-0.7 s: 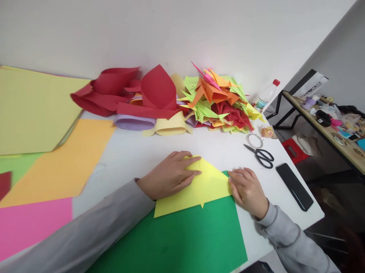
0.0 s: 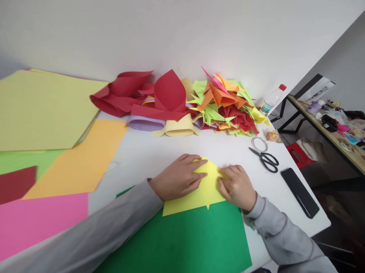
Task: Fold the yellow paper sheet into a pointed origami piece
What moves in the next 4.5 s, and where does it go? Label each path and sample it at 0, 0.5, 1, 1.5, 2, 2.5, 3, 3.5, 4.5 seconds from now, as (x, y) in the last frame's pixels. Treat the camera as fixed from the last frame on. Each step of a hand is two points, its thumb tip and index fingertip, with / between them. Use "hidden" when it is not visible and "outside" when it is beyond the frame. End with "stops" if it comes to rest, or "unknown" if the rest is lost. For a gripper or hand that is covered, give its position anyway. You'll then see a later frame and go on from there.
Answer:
left hand: (200, 178)/(206, 176) (202, 177)/(203, 180) (207, 180)/(207, 166) (208, 180)/(209, 165) (207, 180)/(208, 169) (207, 181)/(208, 170) (207, 181)/(208, 170) (205, 182)/(207, 170) (207, 181)/(213, 166)
right hand: (219, 180)/(221, 188) (205, 174)/(208, 168) (211, 168)/(209, 170) (212, 166)/(210, 168) (212, 163)/(204, 160) (211, 159)/(204, 155) (211, 164)/(204, 159) (214, 169)/(208, 167) (225, 180)/(219, 176)

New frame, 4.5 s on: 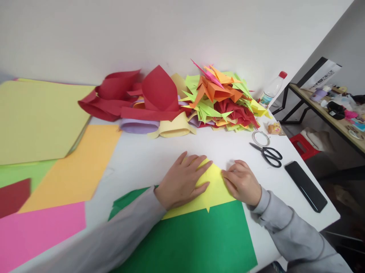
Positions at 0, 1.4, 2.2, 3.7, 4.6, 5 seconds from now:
folded yellow paper sheet: (208, 190) (206, 190) (206, 190) (206, 189) (205, 199) (204, 200)
right hand: (225, 178)/(219, 175) (206, 184)/(207, 179) (206, 178)/(203, 176) (206, 174)/(203, 165) (201, 178)/(203, 172) (202, 178)/(203, 173)

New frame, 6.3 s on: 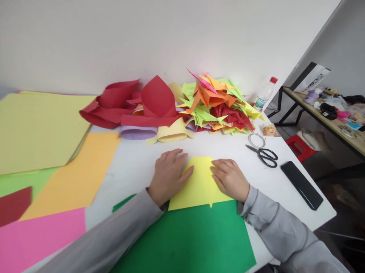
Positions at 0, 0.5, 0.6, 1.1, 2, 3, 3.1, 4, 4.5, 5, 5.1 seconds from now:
folded yellow paper sheet: (205, 184) (204, 186) (205, 187) (205, 187) (205, 187) (203, 189) (203, 189) (210, 191) stops
left hand: (191, 165)/(188, 158) (194, 169)/(191, 161) (194, 169)/(190, 163) (195, 169)/(188, 161) (194, 170)/(189, 162) (197, 167)/(195, 151) (198, 167)/(197, 150) (193, 185)/(212, 172) (197, 188)/(212, 175) (199, 187)/(213, 176) (200, 187)/(213, 176)
right hand: (213, 175)/(209, 170) (211, 177)/(206, 171) (211, 177)/(206, 172) (210, 178)/(206, 171) (211, 178)/(206, 172) (204, 187)/(203, 168) (204, 187)/(202, 168) (211, 175)/(206, 169) (213, 174)/(208, 168) stops

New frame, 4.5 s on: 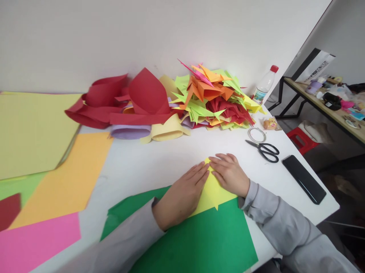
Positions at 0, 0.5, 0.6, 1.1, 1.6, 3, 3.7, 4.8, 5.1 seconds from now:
left hand: (195, 187)/(211, 173) (198, 185)/(212, 174) (199, 185)/(212, 174) (201, 185)/(212, 174) (199, 187)/(210, 174) (201, 192)/(209, 178) (204, 188)/(210, 175) (205, 193)/(211, 177) (203, 196)/(208, 179)

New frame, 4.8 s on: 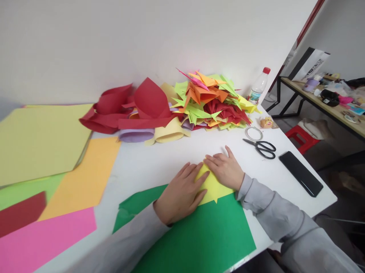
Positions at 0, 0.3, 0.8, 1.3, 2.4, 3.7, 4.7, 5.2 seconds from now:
left hand: (205, 188)/(210, 174) (203, 191)/(208, 176) (197, 203)/(202, 184) (186, 221)/(195, 197) (189, 212)/(199, 195) (199, 176)/(204, 171) (202, 175)/(203, 177) (203, 175)/(207, 170)
right hand: (210, 168)/(203, 162) (210, 168)/(202, 162) (211, 168)/(203, 162) (212, 168)/(203, 161) (212, 168)/(203, 161) (207, 167)/(202, 162) (209, 167)/(211, 161) (211, 171)/(216, 167)

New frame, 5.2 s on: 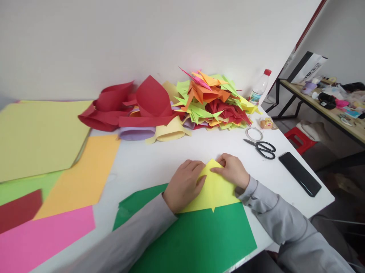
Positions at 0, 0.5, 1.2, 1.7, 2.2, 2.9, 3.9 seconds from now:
folded yellow paper sheet: (213, 189) (212, 194) (212, 208) (212, 212) (208, 213) (212, 208) (228, 182)
left hand: (204, 175)/(208, 170) (214, 179)/(210, 181) (217, 186)/(201, 193) (214, 181)/(203, 190) (212, 178)/(206, 185) (208, 182)/(201, 188) (195, 176)/(189, 183)
right hand: (211, 170)/(217, 166) (205, 174)/(215, 167) (204, 180)/(218, 179) (208, 173)/(216, 181) (207, 175)/(212, 178) (213, 175)/(217, 175) (234, 154)/(237, 155)

